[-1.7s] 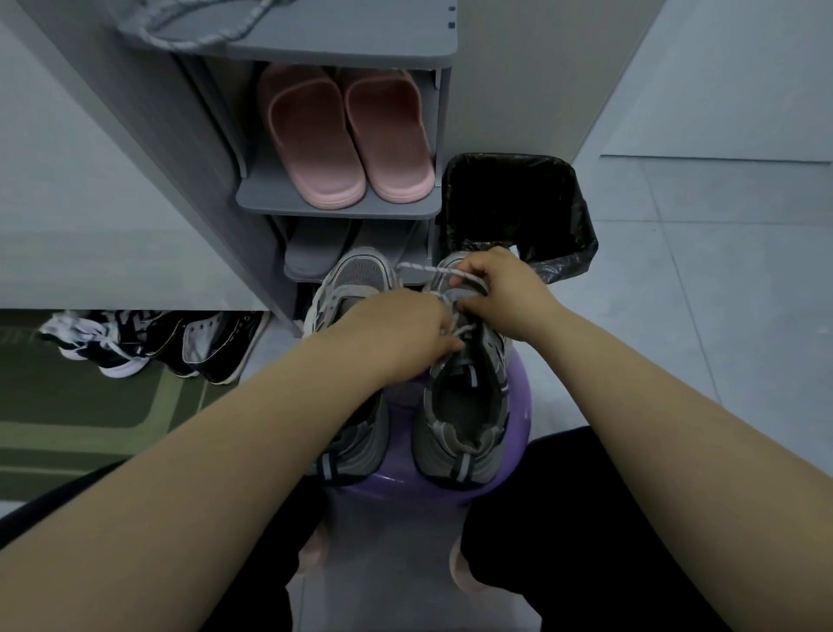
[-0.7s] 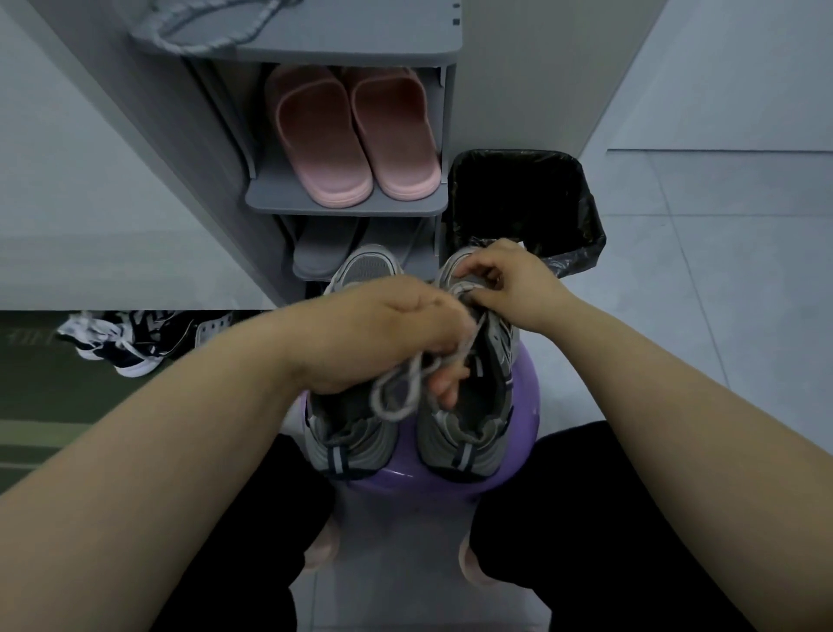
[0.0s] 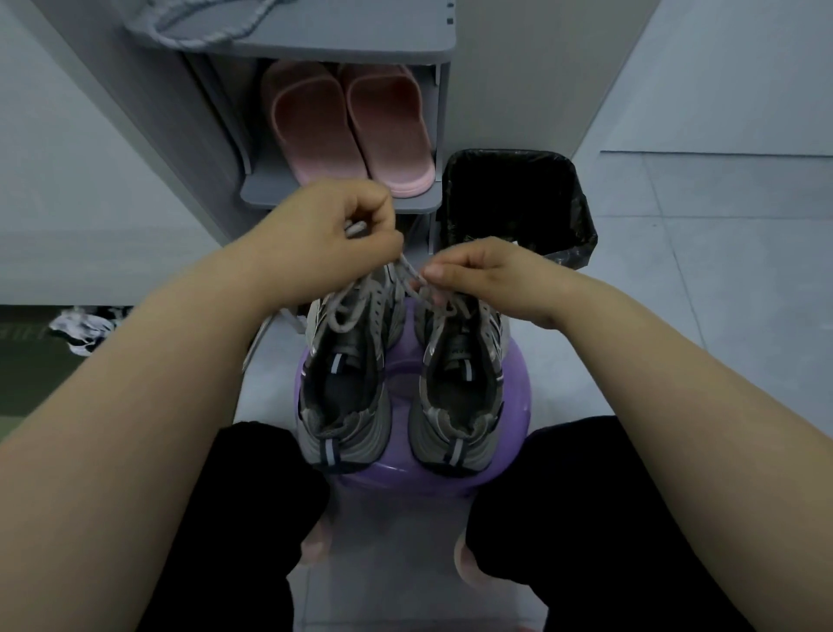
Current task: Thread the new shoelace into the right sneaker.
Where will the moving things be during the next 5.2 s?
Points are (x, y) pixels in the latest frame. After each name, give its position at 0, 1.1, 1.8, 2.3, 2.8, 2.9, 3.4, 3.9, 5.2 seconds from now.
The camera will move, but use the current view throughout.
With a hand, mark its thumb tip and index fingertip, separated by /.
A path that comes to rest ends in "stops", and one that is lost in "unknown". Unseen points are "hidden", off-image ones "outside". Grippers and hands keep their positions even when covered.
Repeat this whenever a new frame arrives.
grey patterned shoelace: (409, 272) (483, 236) (480, 300) (481, 296) (489, 297) (490, 295) (484, 296) (471, 299) (432, 296)
left hand: (398, 237)/(380, 249) (398, 213)/(408, 246) (478, 280)/(483, 233) (430, 268)/(422, 274) (471, 308)/(478, 302) (476, 307)/(479, 303) (475, 306)/(483, 307) (465, 301)/(468, 308) (411, 249)/(389, 275)
right hand: (423, 269)/(410, 290) (533, 200)/(536, 208) (468, 280)/(457, 283) (494, 294)/(504, 295) (502, 292)/(499, 299) (497, 294)/(498, 292) (488, 307)/(490, 291) (468, 299)/(488, 307) (482, 316)/(514, 306)

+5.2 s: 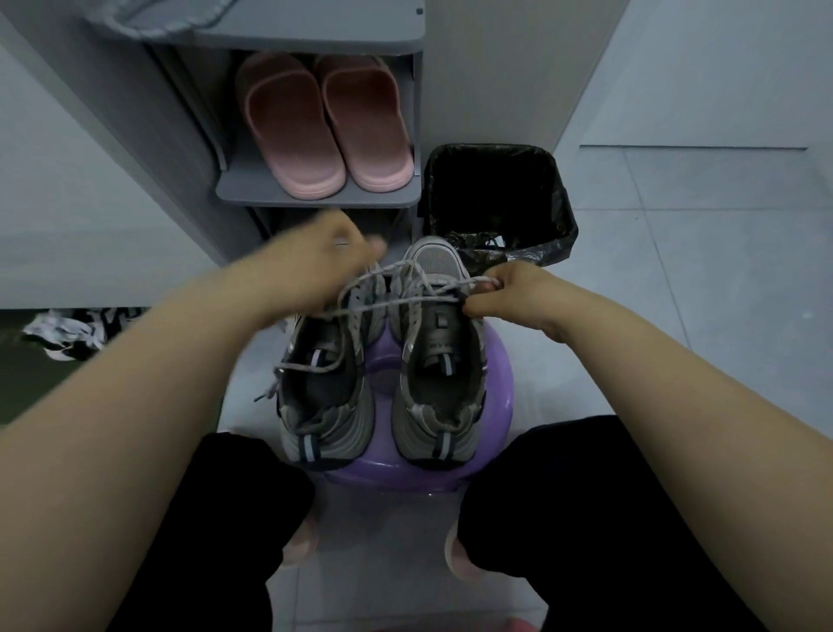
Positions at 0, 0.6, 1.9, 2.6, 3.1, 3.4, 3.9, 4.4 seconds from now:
grey patterned shoelace: (410, 289) (431, 293) (404, 247) (419, 287) (410, 302) (416, 308) stops
left hand: (387, 242)/(365, 269) (424, 295)/(393, 308) (402, 156)/(427, 149) (400, 247)/(393, 264) (397, 272)/(401, 269) (397, 289)/(400, 291) (410, 281)/(416, 281) (421, 289)/(414, 286)
right hand: (463, 309)/(493, 298) (453, 296)/(455, 284) (394, 251)/(387, 266) (446, 259)/(432, 265) (406, 279)/(434, 307) (417, 304)/(415, 302) (418, 298)/(415, 302) (417, 297)/(417, 297)

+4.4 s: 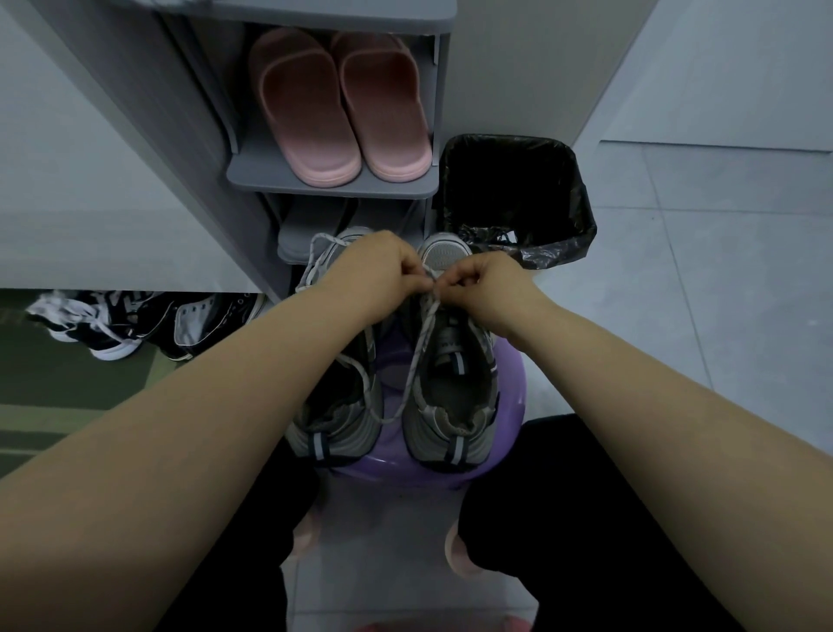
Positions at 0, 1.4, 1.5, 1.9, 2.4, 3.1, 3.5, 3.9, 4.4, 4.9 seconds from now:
grey patterned shoelace: (431, 302) (446, 282) (443, 283) (442, 279) (459, 279) (452, 288) (476, 287) (471, 292) (468, 292) (471, 284)
left hand: (437, 285)/(429, 282) (434, 286)/(414, 272) (435, 284)/(415, 271) (427, 283)/(415, 273) (446, 278)/(422, 273) (353, 236)/(356, 235) (490, 308)/(466, 311) (473, 319)/(466, 307) (464, 291)/(469, 300) (466, 300)/(469, 308)
right hand: (433, 293)/(432, 293) (565, 144)/(555, 155) (525, 168)/(518, 175) (482, 237)/(497, 251) (547, 187)/(554, 202) (516, 277)/(487, 292) (480, 279)/(486, 295) (488, 299)/(477, 302) (478, 299)/(470, 300) (471, 277)/(482, 291)

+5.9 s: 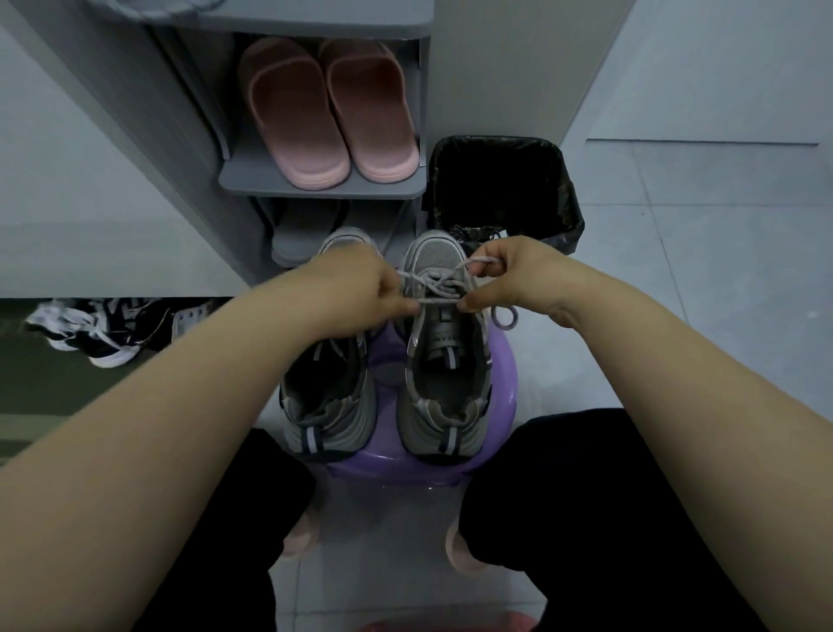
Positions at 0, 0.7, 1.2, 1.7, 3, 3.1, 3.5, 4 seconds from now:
grey patterned shoelace: (440, 284) (445, 284) (440, 290) (438, 294) (406, 253) (405, 259) (430, 287) (402, 281)
left hand: (424, 301)/(380, 318) (436, 281)/(400, 304) (440, 292)/(423, 294) (429, 294)/(421, 288) (308, 148)/(332, 174) (300, 173)/(300, 188) (441, 258)/(444, 245) (401, 234)/(395, 242)
right hand: (456, 312)/(462, 283) (465, 304)/(449, 281) (462, 303)/(455, 275) (457, 302)/(452, 285) (461, 207)/(456, 237) (472, 219)/(456, 243) (433, 251)/(445, 261) (420, 281)/(410, 278)

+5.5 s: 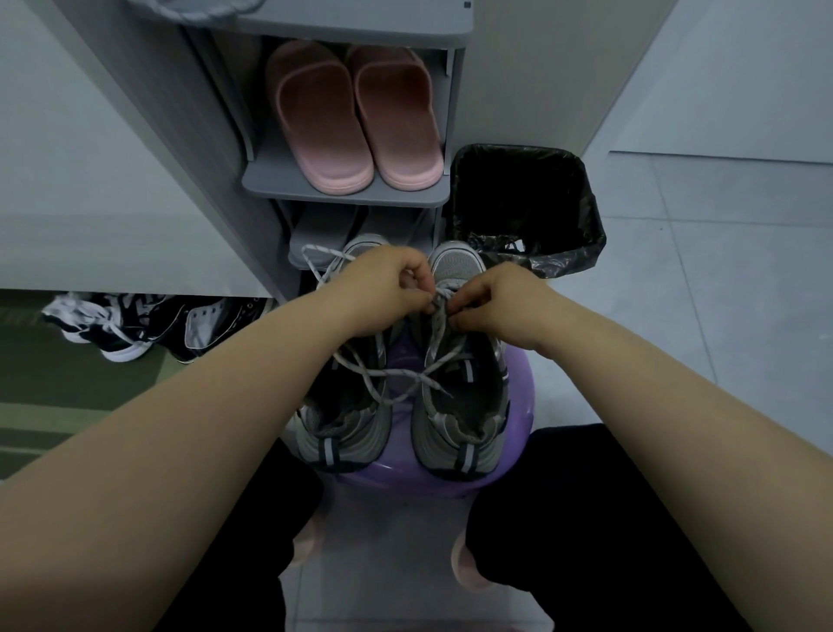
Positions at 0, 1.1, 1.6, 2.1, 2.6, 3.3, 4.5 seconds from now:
grey patterned shoelace: (439, 319) (441, 325) (450, 304) (458, 289) (453, 294) (477, 290) (507, 284)
left hand: (425, 300)/(434, 298) (457, 307)/(440, 288) (445, 314)/(408, 289) (443, 313)/(400, 292) (444, 309)/(446, 277) (448, 376)/(429, 317) (515, 299)/(506, 274)
right hand: (450, 324)/(440, 312) (443, 309)/(441, 314) (482, 245)/(479, 259) (609, 145)/(601, 158) (459, 291)/(476, 295) (536, 253)/(531, 284) (517, 277)/(498, 272)

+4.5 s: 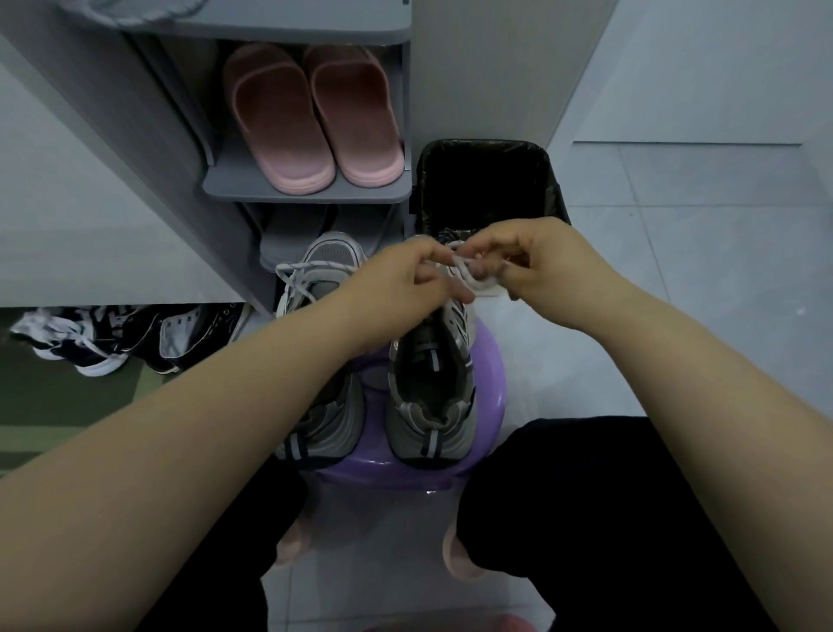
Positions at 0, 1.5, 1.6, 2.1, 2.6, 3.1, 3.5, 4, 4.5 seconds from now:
grey patterned shoelace: (462, 271) (455, 283) (453, 289) (447, 294) (445, 293) (419, 287) (420, 292) (395, 293) (387, 294)
left hand: (470, 285)/(463, 262) (458, 323)/(443, 307) (458, 324)/(441, 306) (456, 315)/(444, 305) (436, 304)/(435, 303) (358, 235)/(356, 241) (397, 304)/(382, 314) (338, 213)/(322, 239) (364, 253)/(336, 277)
right hand: (471, 264)/(453, 260) (463, 299)/(463, 302) (459, 306)/(457, 309) (450, 307)/(445, 312) (428, 326)/(450, 282) (429, 325)/(452, 294) (441, 311)/(436, 294) (450, 308)/(437, 294) (447, 306)/(438, 292)

